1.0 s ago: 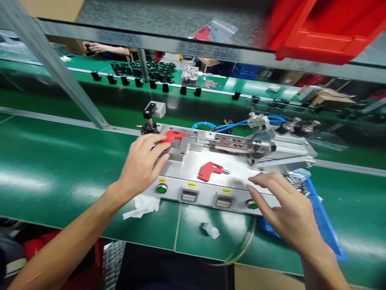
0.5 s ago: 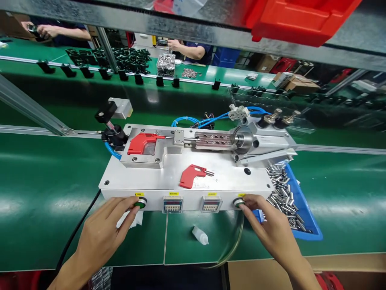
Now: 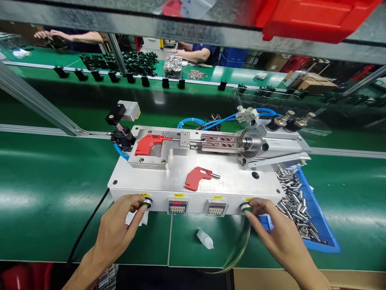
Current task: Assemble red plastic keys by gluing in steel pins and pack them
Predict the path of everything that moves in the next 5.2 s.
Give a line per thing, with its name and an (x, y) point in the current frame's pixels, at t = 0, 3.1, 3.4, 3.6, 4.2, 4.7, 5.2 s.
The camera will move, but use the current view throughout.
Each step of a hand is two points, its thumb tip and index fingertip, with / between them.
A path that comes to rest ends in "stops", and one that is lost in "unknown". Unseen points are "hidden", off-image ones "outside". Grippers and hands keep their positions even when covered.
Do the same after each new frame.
red plastic key: hidden hidden outside outside (166, 267) (166, 260) (166, 253)
white glue bottle: (205, 239) (205, 239) (205, 239) (205, 239) (205, 239) (210, 239) (233, 244)

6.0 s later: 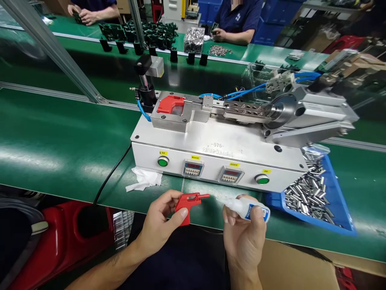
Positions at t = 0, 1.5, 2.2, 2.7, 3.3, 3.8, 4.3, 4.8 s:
red plastic key: (169, 103) (169, 103) (169, 103) (169, 103) (169, 103) (169, 103) (169, 103) (183, 76)
red plastic key: (187, 205) (185, 203) (179, 204) (181, 202) (184, 199) (186, 194) stops
white glue bottle: (247, 209) (242, 207) (226, 210) stops
steel pin: hidden hidden hidden hidden (373, 141) (197, 93) (194, 94) hidden
left hand: (189, 205)/(187, 203) (186, 202)/(186, 199) (182, 201)/(178, 196) unknown
right hand: (257, 199)/(239, 200) (240, 204)/(233, 200) (270, 218)/(264, 208) (301, 180)/(297, 183) outside/(359, 135) (209, 92)/(198, 97) (194, 98)/(191, 102) (200, 81)/(193, 85)

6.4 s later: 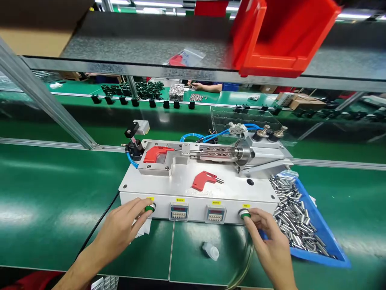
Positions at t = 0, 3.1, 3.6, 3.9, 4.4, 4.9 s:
red plastic key: hidden outside outside outside outside (155, 245)
right hand: (245, 216)/(245, 211) outside unknown

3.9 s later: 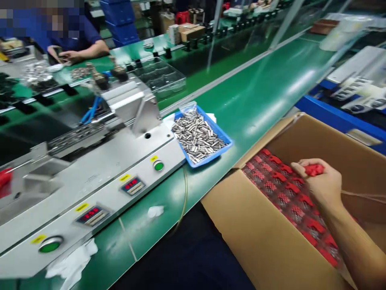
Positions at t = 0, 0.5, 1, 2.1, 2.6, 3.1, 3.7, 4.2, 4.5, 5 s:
red plastic key: (314, 170) (121, 274) (80, 250) (72, 257) (74, 255) (74, 255) (86, 250) (97, 249) (103, 249) (113, 249)
white glue bottle: (156, 212) (156, 212) (151, 205) (123, 218) (123, 218) (119, 221) (128, 217) (138, 210) (133, 208) (133, 208)
right hand: (290, 158)/(297, 166) outside/(83, 267) (140, 207)/(137, 204) (103, 224)/(124, 230) (107, 223)/(126, 229) (106, 224)/(125, 229) (123, 224)/(125, 216) (147, 213)/(134, 207) (185, 144)/(183, 144) (177, 135)/(179, 133)

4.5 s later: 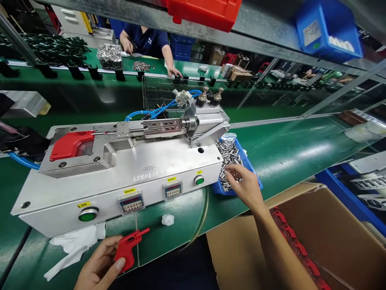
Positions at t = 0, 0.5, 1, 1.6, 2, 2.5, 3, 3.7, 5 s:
red plastic key: (70, 144) (70, 144) (70, 144) (70, 144) (69, 131) (68, 133) (145, 161) (160, 162) (163, 165)
red plastic key: (126, 245) (131, 248) (134, 237) (131, 240) (132, 239) (131, 237) (106, 239) (75, 130) (72, 139)
steel pin: hidden hidden (140, 158) (85, 122) hidden hidden hidden hidden hidden
right hand: (224, 173)/(221, 172) (221, 163)/(220, 161) (141, 154)/(142, 153) (89, 124)/(84, 127) (77, 123)/(76, 130) (70, 122)/(70, 129) (141, 153)/(139, 153) (162, 158)/(160, 157) (196, 172)/(202, 183)

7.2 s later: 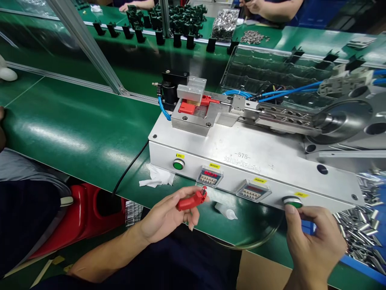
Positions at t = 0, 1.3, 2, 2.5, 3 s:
red plastic key: (191, 201) (182, 203) (179, 205) stops
steel pin: (204, 191) (196, 192) (196, 196) (194, 202) (195, 200)
left hand: (184, 192)/(202, 188) (189, 197)/(180, 194) stops

